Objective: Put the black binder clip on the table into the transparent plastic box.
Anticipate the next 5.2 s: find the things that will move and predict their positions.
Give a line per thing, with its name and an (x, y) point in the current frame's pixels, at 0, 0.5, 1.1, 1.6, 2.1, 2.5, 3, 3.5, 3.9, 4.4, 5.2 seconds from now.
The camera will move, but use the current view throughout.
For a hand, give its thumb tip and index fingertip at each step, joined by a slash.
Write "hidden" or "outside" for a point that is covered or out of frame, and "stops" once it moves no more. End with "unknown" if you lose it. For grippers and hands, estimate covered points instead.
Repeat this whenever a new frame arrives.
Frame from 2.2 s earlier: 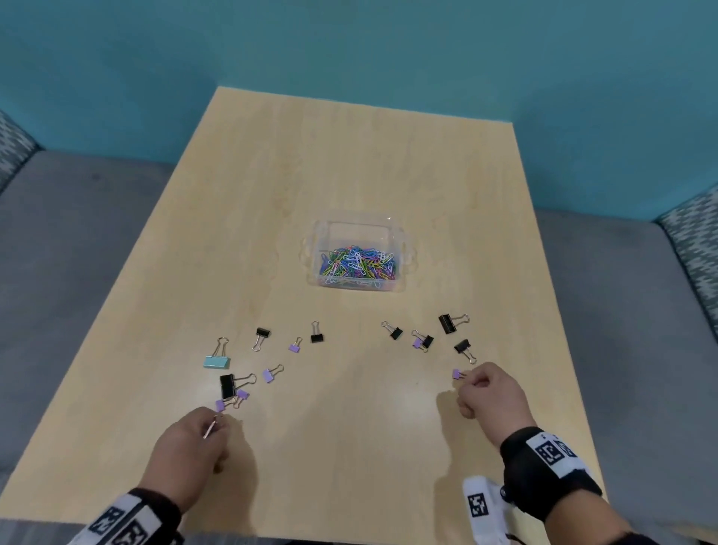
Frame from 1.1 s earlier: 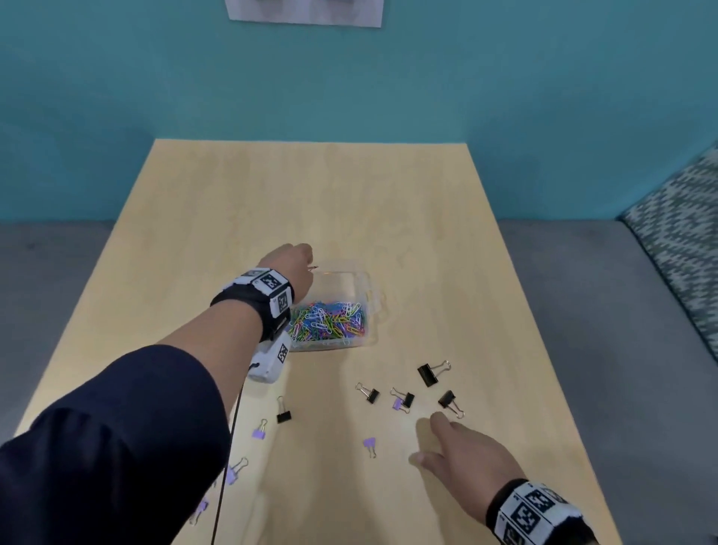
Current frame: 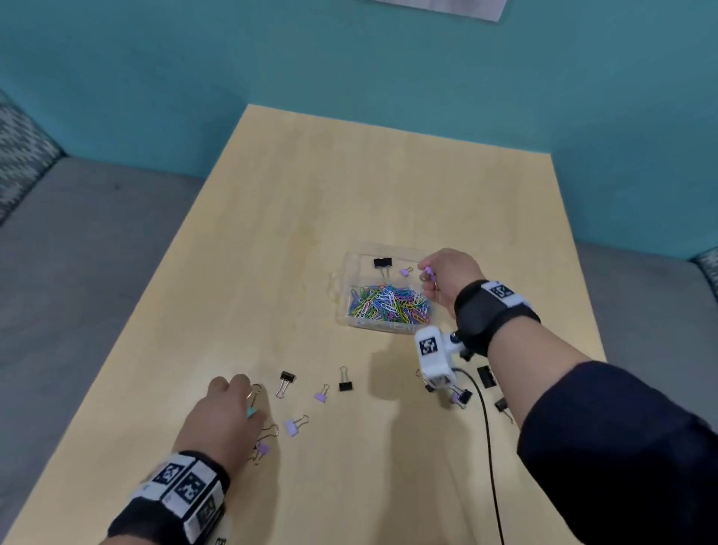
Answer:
small purple binder clip: (430, 273) (405, 264) (405, 264) (405, 264) (405, 264) (405, 264) (405, 264) (405, 264) (405, 264) hidden hidden
teal binder clip: (251, 410) hidden hidden hidden hidden hidden hidden (368, 268) stops
large black binder clip: (249, 436) (249, 436) (252, 434) (256, 430) (252, 432) (273, 313) (374, 266) hidden hidden hidden hidden
large black binder clip: (487, 376) (487, 376) (487, 376) (489, 377) (492, 366) (506, 301) hidden hidden hidden hidden hidden
small purple binder clip: (263, 449) (263, 449) (263, 449) (263, 449) (263, 449) (263, 449) (263, 449) (263, 449) (271, 444) (269, 449) (283, 440)
small purple binder clip: (238, 459) (238, 459) hidden hidden hidden hidden hidden hidden hidden hidden (260, 464)
left hand: (261, 408)/(246, 403) (224, 426)/(212, 429) (267, 443)/(243, 437) (276, 433)/(252, 434) (277, 434)/(248, 436) (282, 296)/(280, 301) (384, 252)/(379, 247) (294, 329)/(290, 328) (273, 448)/(260, 432) (261, 455)/(256, 447) (256, 470)/(253, 472)
right hand: (431, 270)/(421, 268) (493, 316)/(485, 311) (497, 410)/(506, 415) (508, 387)/(498, 367) (493, 373)/(498, 366) (490, 284)/(491, 279) (407, 251)/(413, 255) (468, 346)/(464, 326) (476, 403)/(469, 399) (490, 397)/(486, 388) (456, 402)/(465, 399)

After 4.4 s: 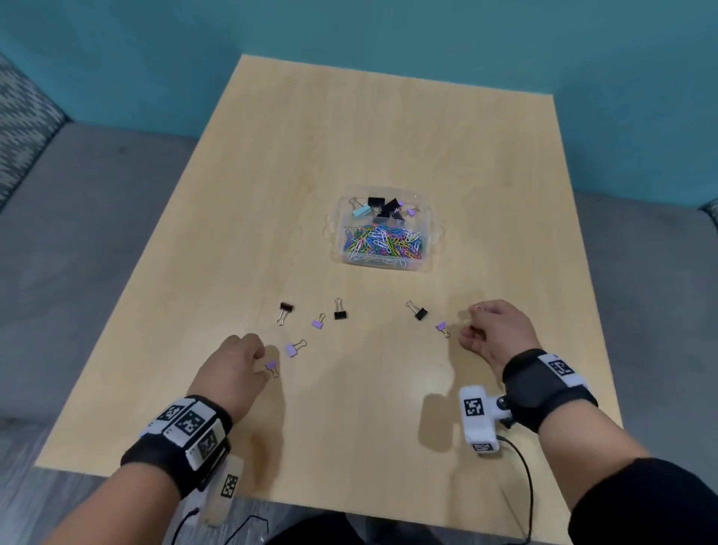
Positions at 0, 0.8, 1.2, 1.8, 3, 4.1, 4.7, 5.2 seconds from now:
small black binder clip: (420, 314) (420, 314) (420, 314) (420, 314) (423, 314) hidden hidden (423, 257)
small purple binder clip: (271, 367) (283, 358) (283, 358) hidden hidden hidden hidden hidden
left hand: (264, 371)/(259, 363) (260, 383)/(257, 383) (257, 355)/(271, 359) (287, 350)/(288, 351) (367, 190)/(375, 182) (292, 298)/(290, 302) (313, 353)/(297, 339) (313, 283)/(315, 275)
right hand: (476, 321)/(472, 313) (444, 327)/(452, 324) (448, 313)/(456, 313) (426, 206)/(424, 206) (425, 317)/(420, 314) (339, 314)/(337, 303) (358, 314)/(349, 297) (422, 249)/(411, 235)

